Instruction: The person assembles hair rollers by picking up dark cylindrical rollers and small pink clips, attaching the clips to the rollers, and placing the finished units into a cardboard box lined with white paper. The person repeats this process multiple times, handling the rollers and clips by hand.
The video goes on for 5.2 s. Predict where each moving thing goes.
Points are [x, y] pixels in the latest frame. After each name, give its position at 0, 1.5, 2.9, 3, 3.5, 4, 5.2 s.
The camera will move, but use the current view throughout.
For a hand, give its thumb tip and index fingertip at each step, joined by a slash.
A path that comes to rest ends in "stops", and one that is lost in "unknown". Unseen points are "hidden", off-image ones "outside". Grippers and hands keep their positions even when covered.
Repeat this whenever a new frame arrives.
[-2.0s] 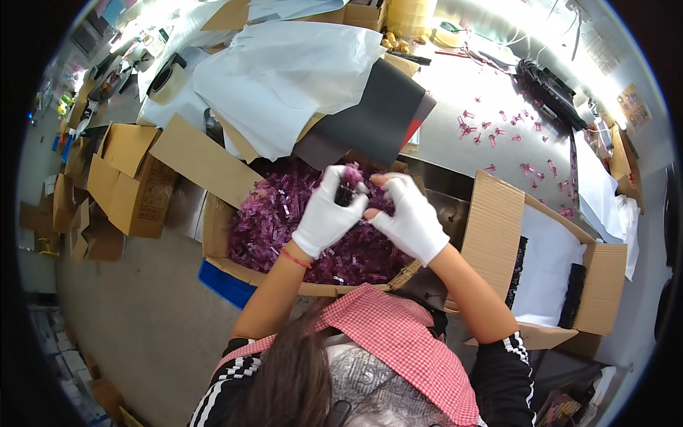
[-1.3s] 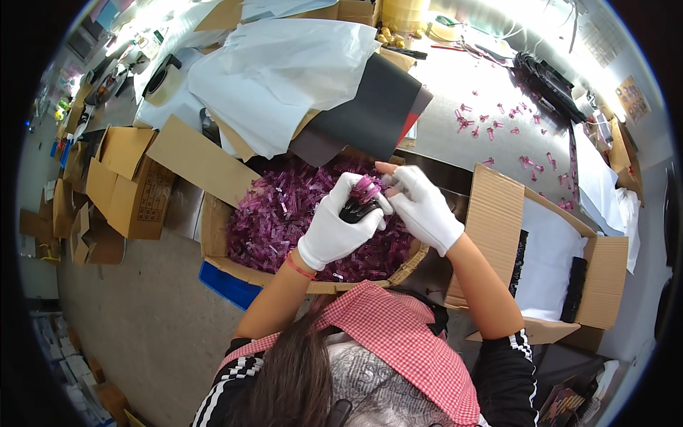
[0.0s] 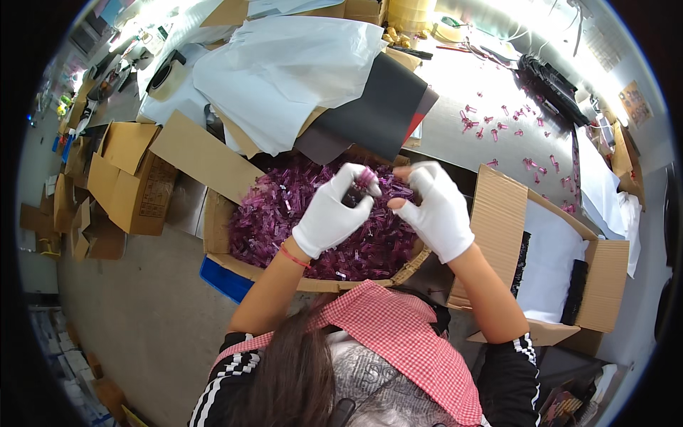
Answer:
small stack of dark purple lenses: [359, 187] [530, 222] hidden hidden hidden hidden hidden
metal rack with rows of dark purple lenses: hidden hidden outside outside [450, 398] [625, 315] [537, 111]
left hand: [370, 199]/[372, 180] [530, 233]/[526, 225] [529, 164]/[530, 149] [541, 194]/[542, 182] [539, 330]/[545, 322] unknown
right hand: [385, 201]/[397, 176] [538, 244]/[524, 234] outside outside [437, 426]/outside [594, 325]/[602, 328] [554, 175]/[546, 166]

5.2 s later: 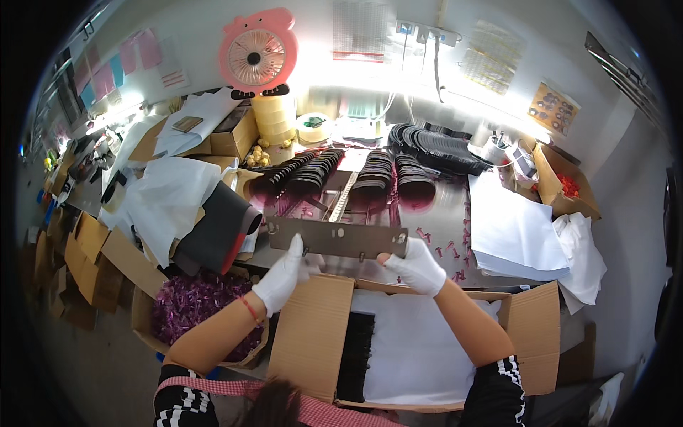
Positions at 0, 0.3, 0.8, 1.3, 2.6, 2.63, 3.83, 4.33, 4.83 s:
metal rack with rows of dark purple lenses: [341, 194] [321, 201] [325, 200] [325, 199] [314, 205] [314, 205] [307, 195] stops
left hand: [301, 239]/[323, 261] [329, 276]/[330, 257] [327, 260]/[323, 251] [333, 262]/[333, 249] [322, 266]/[339, 261] [322, 265]/[339, 259] [357, 254]/[339, 220] [355, 251]/[337, 217] [353, 249]/[336, 217]
right hand: [377, 256]/[371, 249] [349, 268]/[349, 251] [375, 255]/[379, 235] [394, 193]/[399, 185] [365, 148]/[389, 136] [364, 147]/[388, 135] [366, 151]/[362, 155] [359, 163]/[359, 163] [357, 173]/[355, 174]

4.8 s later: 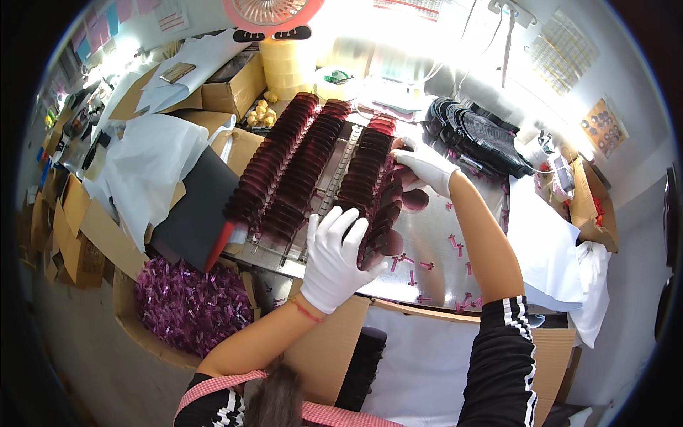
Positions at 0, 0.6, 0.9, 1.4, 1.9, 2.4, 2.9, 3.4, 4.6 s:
metal rack with rows of dark purple lenses: [322, 179] [315, 183] [311, 182] stops
thick stack of dark purple lenses: [401, 171] [399, 186] [392, 202] [396, 208] [387, 231] [374, 251] [382, 314] [324, 329] [366, 300]
purple oval lens: hidden hidden hidden hidden hidden hidden [386, 255] [393, 244] [371, 291]
left hand: [378, 258]/[365, 220] [382, 257]/[368, 218] [383, 259]/[366, 217] [385, 258]/[369, 219] [384, 269]/[363, 209] [376, 256]/[363, 204] [367, 303]/[377, 277] [321, 317]/[330, 297] [357, 289]/[366, 263]
right hand: [395, 155]/[392, 154] [398, 173]/[388, 171] [383, 185]/[378, 180] [392, 187]/[387, 187] [381, 225]/[374, 208] [370, 271]/[364, 251] [379, 330]/[371, 294] [357, 240]/[357, 250] [383, 261]/[389, 254]

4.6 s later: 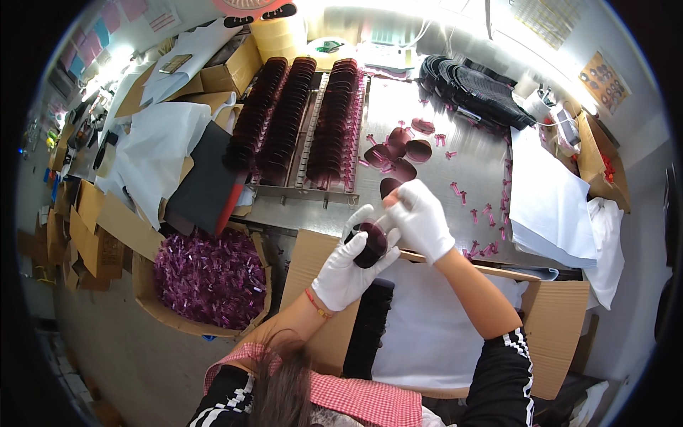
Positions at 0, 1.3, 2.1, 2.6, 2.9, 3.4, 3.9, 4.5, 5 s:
thick stack of dark purple lenses: [368, 244] [374, 265] [377, 266] [376, 262] [385, 241] [394, 244] [384, 221] [392, 224] [390, 224]
purple oval lens with pink tab: [401, 170] [405, 184] [409, 197] stops
purple oval lens with pink tab: [395, 149] [395, 149] [405, 192] [421, 207] stops
purple oval lens: [378, 156] [378, 156] [378, 156] [384, 148] [388, 212] hidden hidden hidden hidden
purple oval lens: [418, 151] [418, 151] [418, 151] [418, 151] [418, 151] [425, 141] [384, 215] hidden hidden
left hand: [358, 232]/[367, 209] [371, 250]/[388, 242] [371, 247]/[393, 240] [371, 249]/[387, 235] [366, 220]/[382, 204] [384, 220]/[399, 212] [360, 199]/[381, 185] [388, 203]/[399, 198] [368, 202]/[396, 194]
right hand: [384, 208]/[390, 202] [405, 190]/[404, 170] [405, 187]/[402, 179] [385, 153]/[388, 148] [390, 205]/[394, 200] [428, 150]/[428, 138] [405, 148]/[411, 132] [409, 144]/[416, 138] [421, 137]/[426, 125]

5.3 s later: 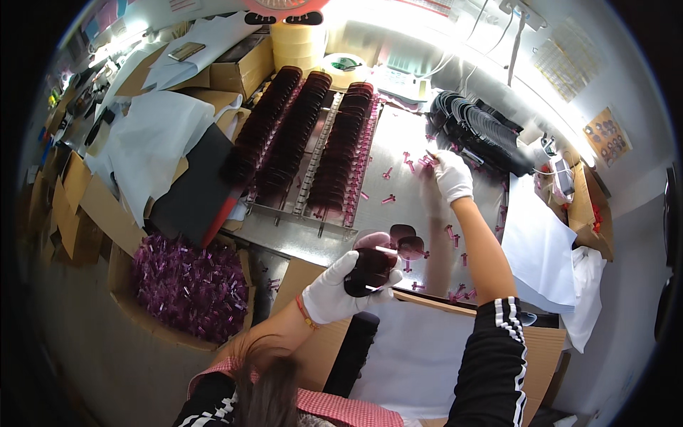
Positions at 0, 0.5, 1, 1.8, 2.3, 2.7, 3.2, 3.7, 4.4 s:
cardboard box lined with white paper: [418, 354] [418, 354] [418, 354] [418, 369] [407, 361] stops
thick stack of dark purple lenses: [369, 271] [374, 300] [327, 376] [200, 369] [184, 354] [190, 352] [222, 371] [233, 405] outside
purple oval lens: [432, 156] [399, 273] hidden hidden hidden hidden hidden hidden hidden
left hand: [348, 253]/[380, 236] [377, 285]/[396, 268] [333, 387]/[355, 365] [204, 390]/[213, 353] [169, 339]/[197, 337] [177, 355]/[210, 330] [203, 346]/[233, 357] [225, 394]/[243, 393] outside/[323, 422]
right hand: [433, 159]/[432, 156] [406, 277]/[389, 257] [347, 309]/[355, 291] [314, 372]/[333, 351] [242, 394]/[225, 371] [289, 344]/[305, 330] [290, 325]/[303, 318] [254, 412]/[249, 409] outside

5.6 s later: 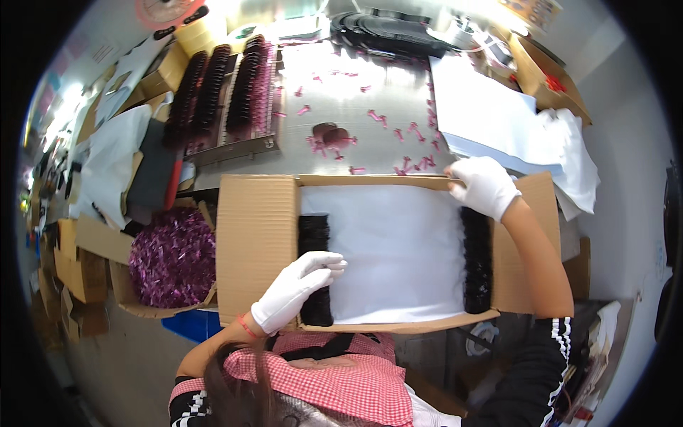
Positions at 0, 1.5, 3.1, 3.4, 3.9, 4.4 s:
metal rack with rows of dark purple lenses: [228, 101] [228, 101] [221, 103] [231, 99] [287, 84] [282, 85]
thick stack of dark purple lenses: [320, 275] [306, 221] hidden hidden hidden hidden
left hand: [327, 268]/[338, 257] [326, 228]/[330, 233] [204, 165]/[188, 162] [222, 137]/[216, 138] [280, 131]/[283, 131] [269, 126]/[278, 116]
right hand: [450, 189]/[450, 177] [298, 208]/[312, 207] [312, 192]/[301, 175] [239, 154]/[234, 140] [296, 117]/[306, 102] [282, 60]/[281, 60]

